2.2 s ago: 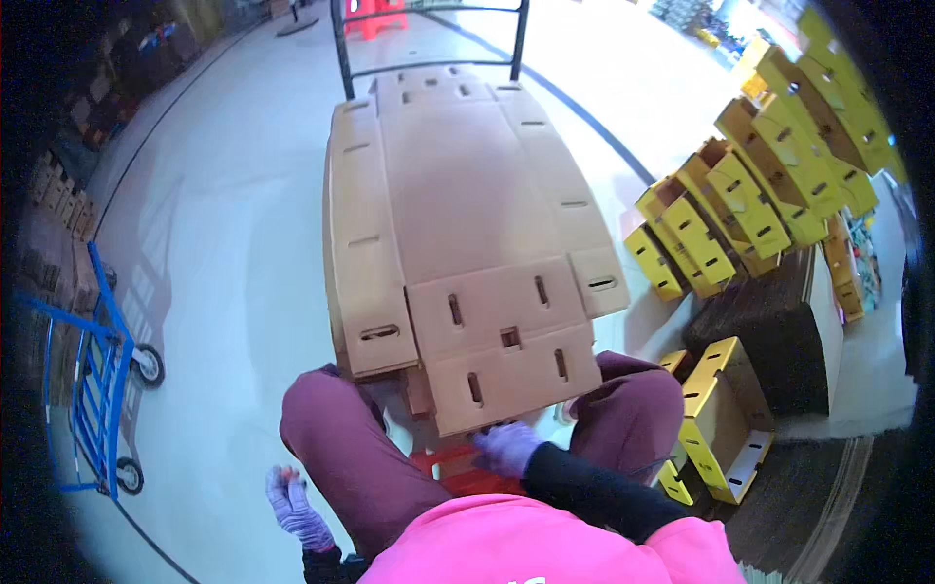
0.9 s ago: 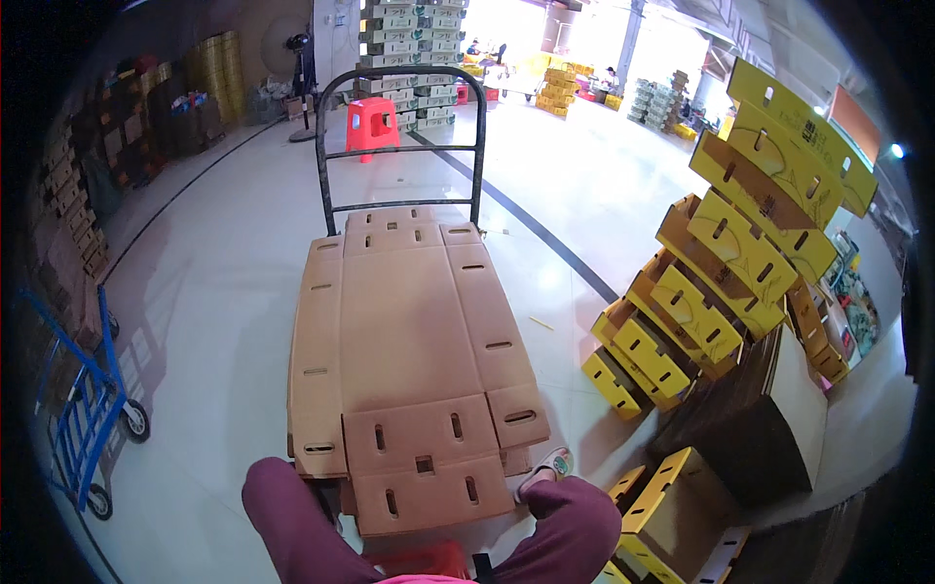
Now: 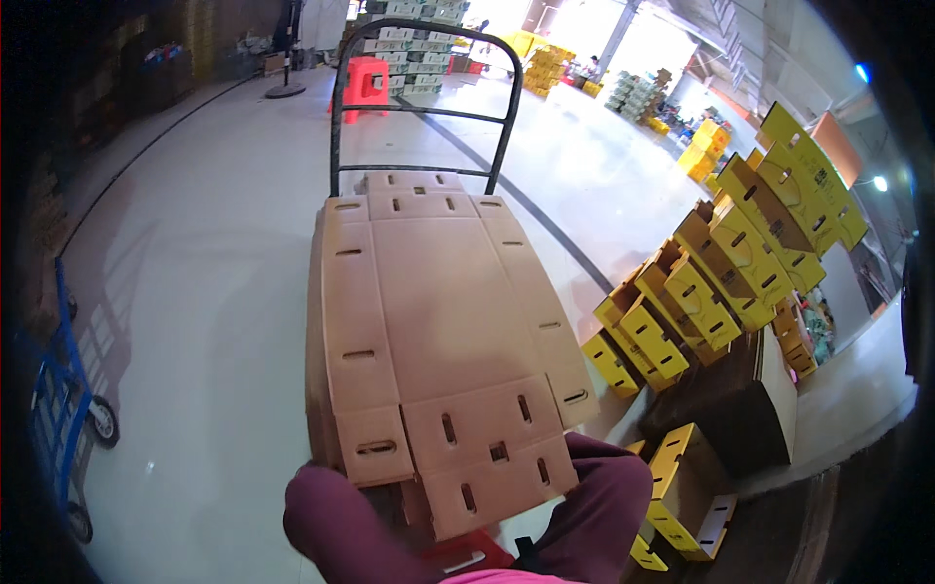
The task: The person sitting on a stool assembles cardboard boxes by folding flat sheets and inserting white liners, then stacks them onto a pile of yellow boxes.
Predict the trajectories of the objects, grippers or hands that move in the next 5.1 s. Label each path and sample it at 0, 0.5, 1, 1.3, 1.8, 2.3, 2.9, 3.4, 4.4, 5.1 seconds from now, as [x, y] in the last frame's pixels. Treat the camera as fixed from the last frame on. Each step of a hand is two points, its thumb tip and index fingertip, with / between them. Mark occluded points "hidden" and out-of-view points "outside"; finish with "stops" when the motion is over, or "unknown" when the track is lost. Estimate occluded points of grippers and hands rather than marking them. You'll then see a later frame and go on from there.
yellow and brown foldable cardboard box: [450, 304] [450, 304] [450, 304] [442, 304] [436, 304] [456, 332] [462, 323] [480, 333] [444, 379] [457, 314]
left hand: [280, 556]/[275, 548] [313, 461]/[315, 439] [328, 426]/[305, 415] [323, 429]/[300, 417] [323, 418]/[288, 410] [381, 454]/[371, 413] [461, 428]/[457, 395] [485, 408]/[480, 392] [351, 533]/[350, 512] [433, 479]/[441, 443]
right hand: [630, 552]/[633, 550] [765, 560]/outside [646, 451]/[626, 456] [576, 371]/[572, 365] [558, 379]/[562, 377] [538, 418]/[543, 391] [509, 403]/[513, 402] [549, 522]/[558, 482] [539, 449]/[550, 440] [519, 478]/[501, 448]

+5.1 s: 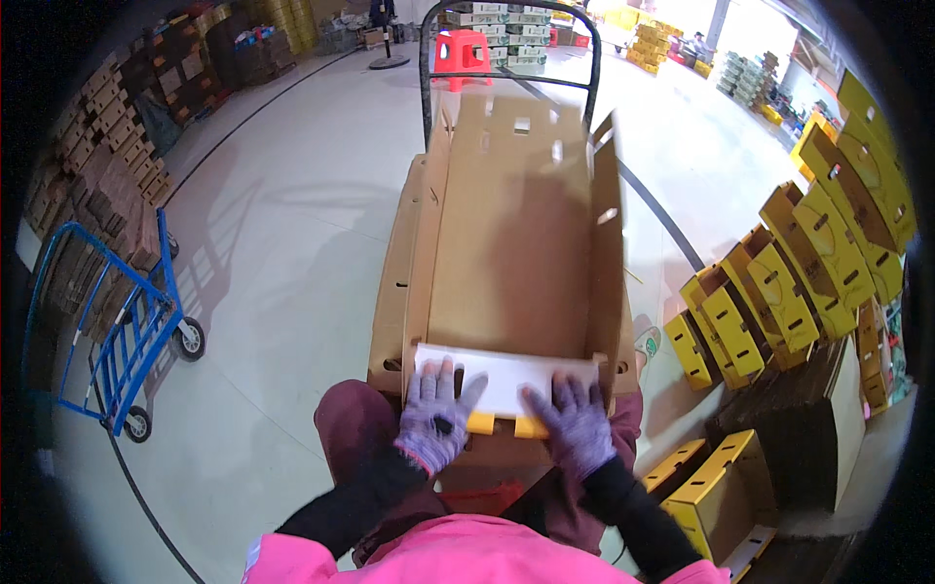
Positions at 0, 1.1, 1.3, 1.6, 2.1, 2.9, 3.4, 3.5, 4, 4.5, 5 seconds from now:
yellow and brown foldable cardboard box: [511, 255] [515, 303] [514, 312] [516, 311] [532, 287] [527, 282] [531, 265] [546, 271] [520, 277] [519, 259] [534, 303]
left hand: [461, 408]/[477, 376] [523, 386]/[534, 378] [409, 373]/[417, 362] [388, 400]/[393, 388] [527, 368]/[540, 345] [371, 316]/[383, 301] [433, 384]/[452, 327] [443, 390]/[468, 339] [453, 377]/[475, 354] [453, 428]/[480, 399] [371, 311]/[383, 306]
right hand: [546, 431]/[531, 391] [673, 432]/[683, 413] [691, 389]/[700, 363] [589, 388]/[581, 370] [577, 384]/[595, 350] [524, 377]/[555, 349] [573, 349]/[602, 333] [585, 369]/[613, 353] [723, 346]/[747, 340] [531, 442]/[515, 401] [589, 367]/[581, 340]

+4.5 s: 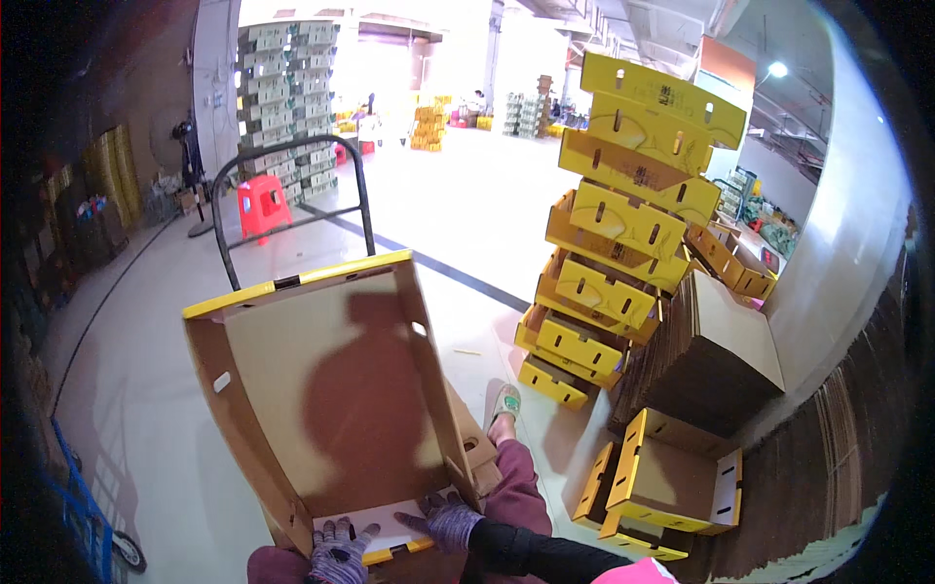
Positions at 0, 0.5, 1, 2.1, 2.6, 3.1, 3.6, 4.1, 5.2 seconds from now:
yellow and brown foldable cardboard box: [333, 401] [358, 433] [367, 448] [708, 458] [704, 467] [704, 467] [705, 465] [701, 465] [689, 468]
left hand: [363, 556]/[370, 524] [249, 486]/[256, 479] [231, 488]/[249, 476] [239, 525]/[237, 511] [232, 513]/[233, 501] [259, 527]/[256, 519] [246, 527]/[245, 516] [246, 528]/[245, 516] [264, 495]/[241, 489]
right hand: [434, 538]/[400, 513] [436, 459]/[415, 443] [426, 444]/[426, 440] [678, 481]/[685, 482] [609, 510]/[625, 476] [612, 502]/[611, 497] [664, 499]/[685, 481] [658, 492]/[663, 494] [536, 433]/[548, 413]

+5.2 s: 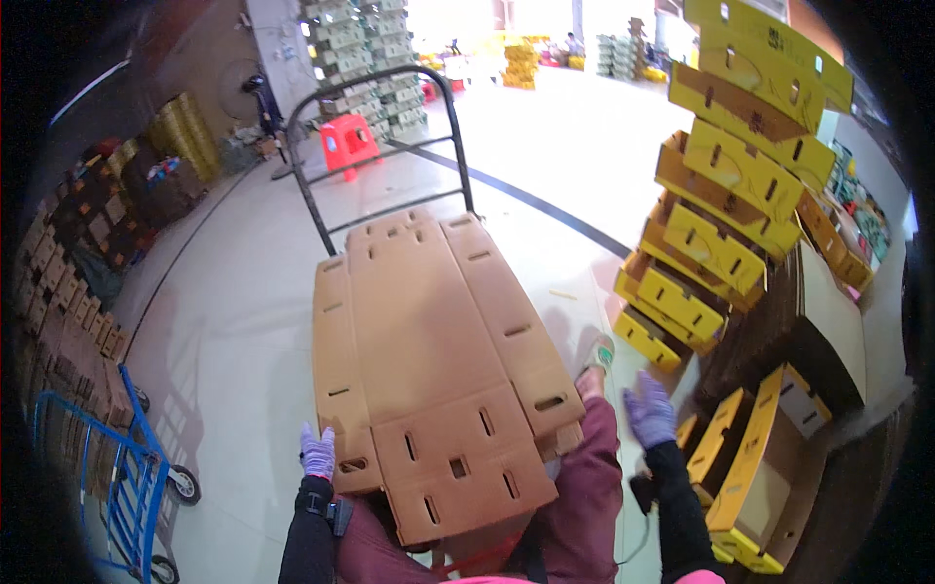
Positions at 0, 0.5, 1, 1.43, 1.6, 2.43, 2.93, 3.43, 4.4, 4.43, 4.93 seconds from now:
yellow and brown foldable cardboard box: [424, 328] [417, 332] [459, 315] [439, 372] [438, 369] [435, 362] [430, 380] [400, 389] [400, 353] [398, 340] [373, 361]
left hand: [332, 433]/[308, 426] [347, 444]/[317, 430] [368, 392]/[329, 342] [386, 468]/[379, 431] [393, 487]/[403, 453] [472, 429]/[479, 412] [456, 492]/[472, 476] [318, 513]/[321, 485] [433, 535]/[431, 490] [432, 534]/[431, 493] [472, 403]/[437, 359]
right hand: [627, 395]/[642, 374] [549, 373]/[573, 361] [590, 383]/[605, 390] [550, 417]/[556, 386] [540, 451]/[519, 419] [553, 475]/[570, 430] [517, 484]/[515, 443] [500, 459]/[511, 434] [507, 509]/[475, 488] [508, 510]/[476, 489] [454, 524]/[444, 488]

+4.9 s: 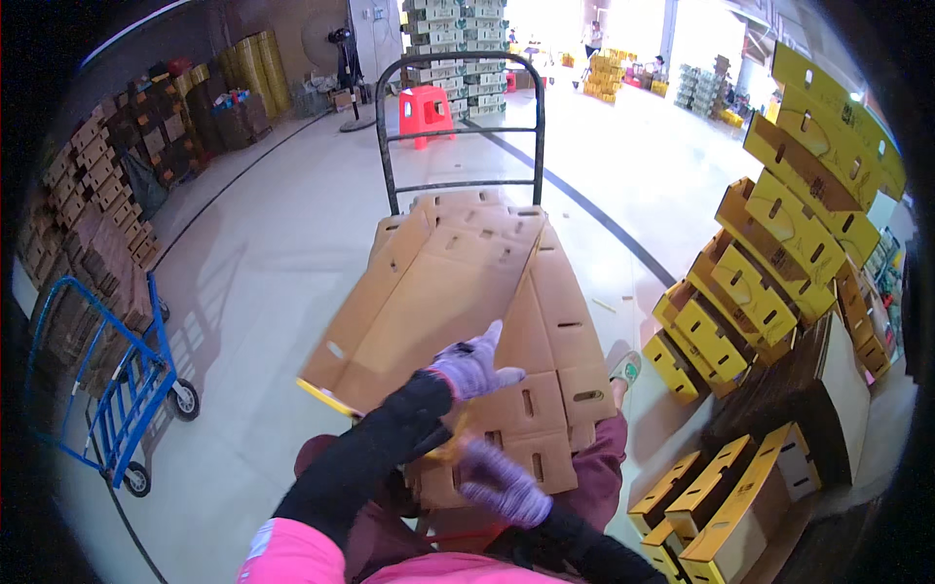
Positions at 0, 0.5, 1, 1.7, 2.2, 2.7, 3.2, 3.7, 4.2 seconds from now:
yellow and brown foldable cardboard box: [431, 314] [465, 332] [466, 330] [481, 324] [460, 364] [462, 338] [473, 307] [492, 298] [494, 333]
left hand: [512, 377]/[486, 328] [432, 396]/[439, 391] [403, 424]/[393, 411] [500, 395]/[511, 384] [455, 456]/[470, 436] [360, 428]/[355, 423] [457, 419]/[460, 371] [440, 458]/[455, 433] [372, 382]/[369, 376]
right hand: [466, 488]/[466, 450] [649, 432]/[659, 410] [550, 410]/[548, 391] [564, 527]/[591, 482] [531, 455]/[544, 420] [526, 426]/[553, 387] [532, 410]/[544, 348] [522, 470]/[501, 443] [533, 386]/[531, 371]

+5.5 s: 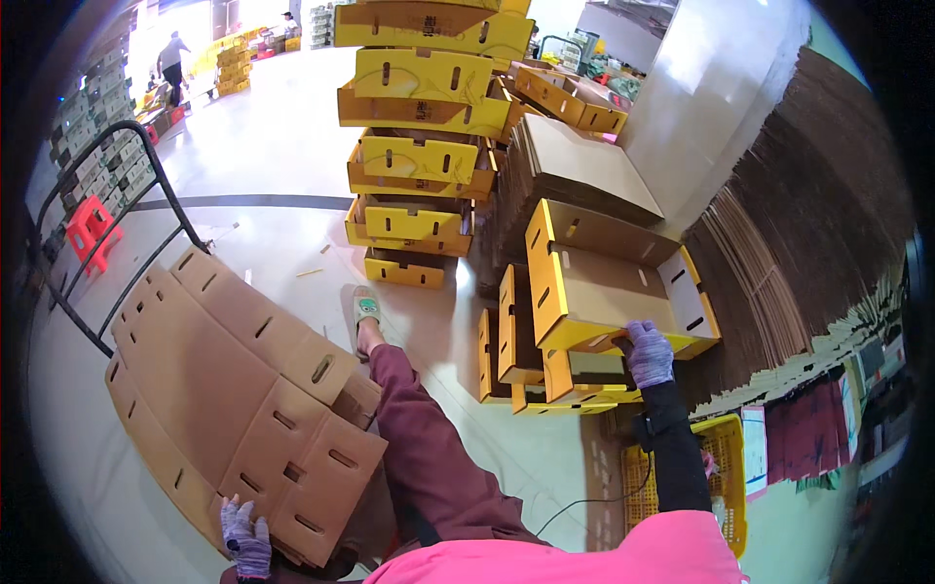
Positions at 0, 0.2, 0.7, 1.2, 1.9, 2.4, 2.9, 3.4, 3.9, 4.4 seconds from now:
yellow and brown foldable cardboard box: [207, 383] [207, 383] [207, 383] [206, 379] [204, 398] [205, 390] [201, 383] [201, 432] [201, 406] [197, 351]
left hand: [259, 524]/[248, 507] [264, 526]/[252, 509] [210, 517]/[193, 523] [220, 519]/[188, 519] [213, 513]/[206, 504] [273, 451]/[258, 426] [260, 427]/[258, 415] [268, 526]/[266, 502] [212, 544]/[198, 539] [212, 470]/[194, 437]
right hand: [617, 341]/[628, 334] [615, 344]/[626, 335] [411, 330]/[410, 304] [304, 342]/[320, 321] [315, 373]/[301, 375] [290, 411]/[290, 410] [396, 491]/[388, 445] [323, 473]/[300, 453] [292, 451]/[287, 420] [299, 407]/[263, 371]

